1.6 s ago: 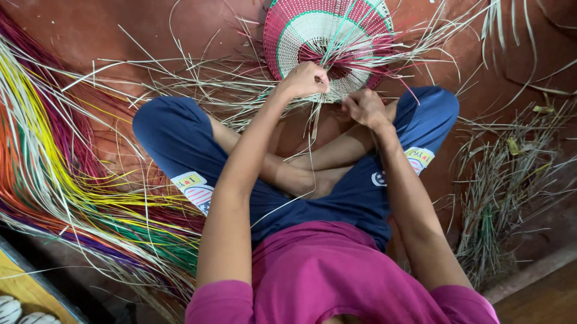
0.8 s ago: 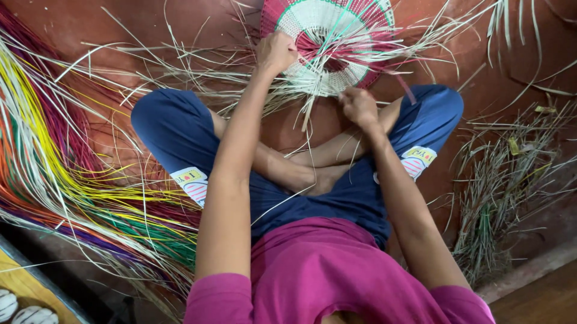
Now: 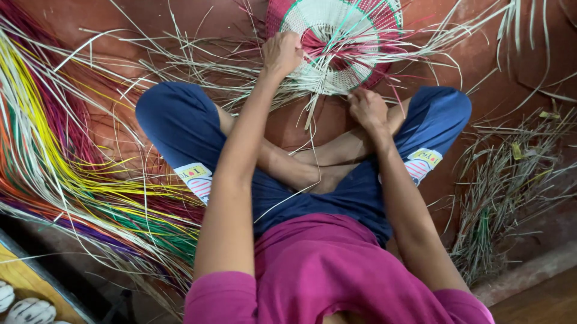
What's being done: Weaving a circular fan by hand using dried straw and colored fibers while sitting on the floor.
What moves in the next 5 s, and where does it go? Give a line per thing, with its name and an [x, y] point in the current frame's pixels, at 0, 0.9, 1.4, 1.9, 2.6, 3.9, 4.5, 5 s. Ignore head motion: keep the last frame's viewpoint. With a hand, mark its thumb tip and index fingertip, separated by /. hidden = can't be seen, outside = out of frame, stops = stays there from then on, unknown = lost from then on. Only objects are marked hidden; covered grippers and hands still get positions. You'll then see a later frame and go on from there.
left hand: [300, 51]/[299, 50] [318, 123]/[321, 119] [319, 126]/[313, 125] [323, 109]/[308, 105] [313, 107]/[310, 107] [322, 88]/[311, 88] [323, 90]/[325, 90] [322, 81]/[311, 87]
right hand: [350, 98]/[353, 100] [329, 101]/[338, 88] [322, 98]/[333, 93] [325, 92]/[326, 92] [324, 88]/[326, 88] [336, 94]/[341, 90] [330, 75]/[317, 68] [338, 87]/[335, 83]

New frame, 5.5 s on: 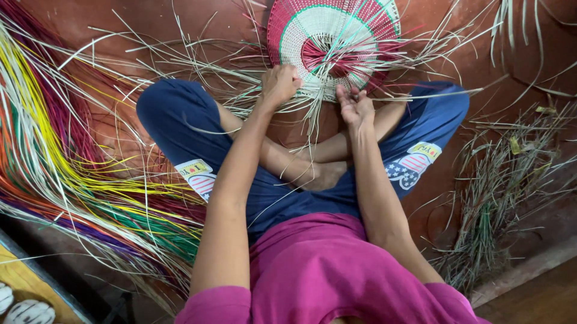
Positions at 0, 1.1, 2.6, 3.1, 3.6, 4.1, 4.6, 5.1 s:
left hand: [299, 79]/[294, 81] [328, 72]/[322, 84] [291, 53]/[294, 61] [306, 53]/[298, 60] [314, 93]/[312, 97] [315, 128]/[307, 130] [314, 125]/[307, 126] [313, 127]/[309, 124]
right hand: [364, 90]/[353, 88] [330, 87]/[332, 84] [346, 109]/[346, 108] [345, 86]/[354, 97] [325, 107]/[334, 92] [330, 98]/[334, 92] [328, 87]/[327, 87] [324, 89]/[327, 88]

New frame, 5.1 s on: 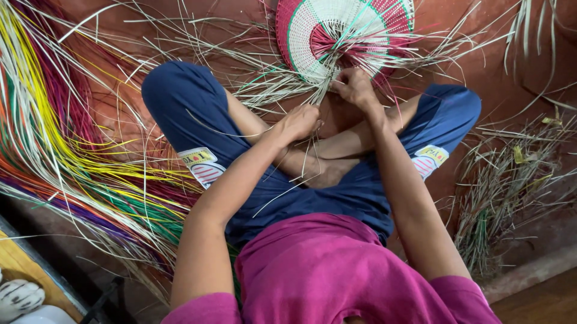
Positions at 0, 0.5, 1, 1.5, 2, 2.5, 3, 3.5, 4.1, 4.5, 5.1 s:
left hand: [320, 122]/[316, 118] [322, 122]/[316, 118] [338, 118]/[313, 118] [306, 74]/[308, 79] [328, 99]/[322, 101] [324, 81]/[324, 67] [331, 72]/[323, 76] [301, 73]/[301, 80] [341, 81]/[338, 84] [332, 69]/[322, 82] [335, 75]/[329, 78]
right hand: [333, 84]/[336, 82] [338, 80]/[339, 74] [325, 94]/[335, 92] [321, 95]/[335, 95] [350, 87]/[345, 78] [362, 64]/[351, 43] [348, 78]/[343, 76] [368, 84]/[361, 88] [357, 65]/[349, 74] [343, 84]/[340, 80] [338, 73]/[338, 64]

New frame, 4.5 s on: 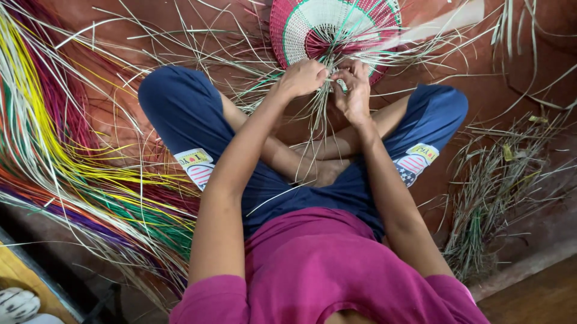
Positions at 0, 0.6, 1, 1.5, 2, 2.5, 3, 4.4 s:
left hand: [326, 70]/[316, 82] [328, 75]/[322, 78] [327, 74]/[328, 78] [329, 77]/[329, 81] [300, 42]/[303, 50] [328, 64]/[321, 73] [325, 111]/[325, 108] [312, 85]/[312, 82]
right hand: [336, 83]/[333, 79] [332, 73]/[331, 64] [363, 80]/[362, 79] [337, 85]/[339, 93] [349, 107]/[353, 105] [346, 99]/[347, 107] [332, 92]/[336, 89] [324, 97]/[340, 90]

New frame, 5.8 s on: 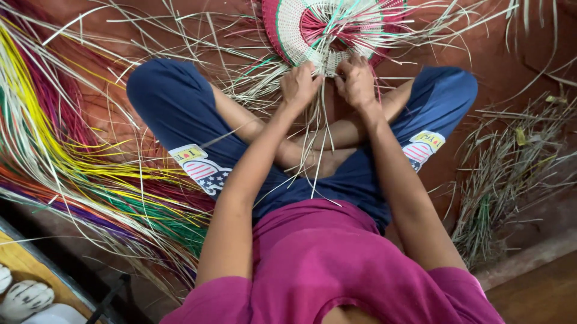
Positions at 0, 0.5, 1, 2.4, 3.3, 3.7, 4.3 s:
left hand: [323, 76]/[311, 73] [324, 78]/[314, 80] [317, 75]/[313, 90] [316, 68]/[311, 78] [334, 73]/[323, 78] [329, 53]/[324, 71] [325, 67]/[319, 70]
right hand: [338, 77]/[342, 72] [263, 51]/[278, 62] [375, 55]/[377, 61] [332, 76]/[335, 80] [364, 42]/[364, 38] [332, 68]/[333, 53] [329, 64]/[325, 47]

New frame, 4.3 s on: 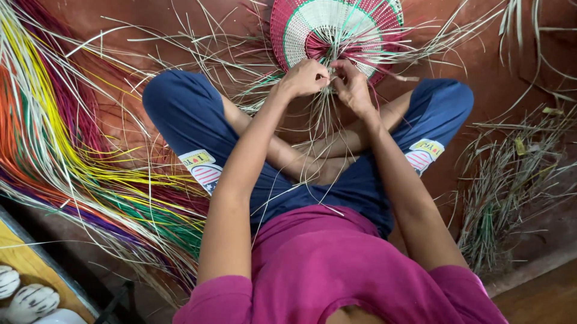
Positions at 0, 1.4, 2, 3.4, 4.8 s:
round woven pink and white straw fan: [337, 27] [338, 31] [341, 75] [321, 75] [322, 78]
left hand: [329, 82]/[323, 84] [336, 88]/[327, 93] [336, 127]/[333, 125] [324, 155]/[318, 156] [326, 138]/[318, 146]
right hand: [333, 79]/[329, 64] [504, 87]/[500, 75] [339, 136]/[342, 120] [339, 146]/[341, 146] [322, 166]/[327, 164]

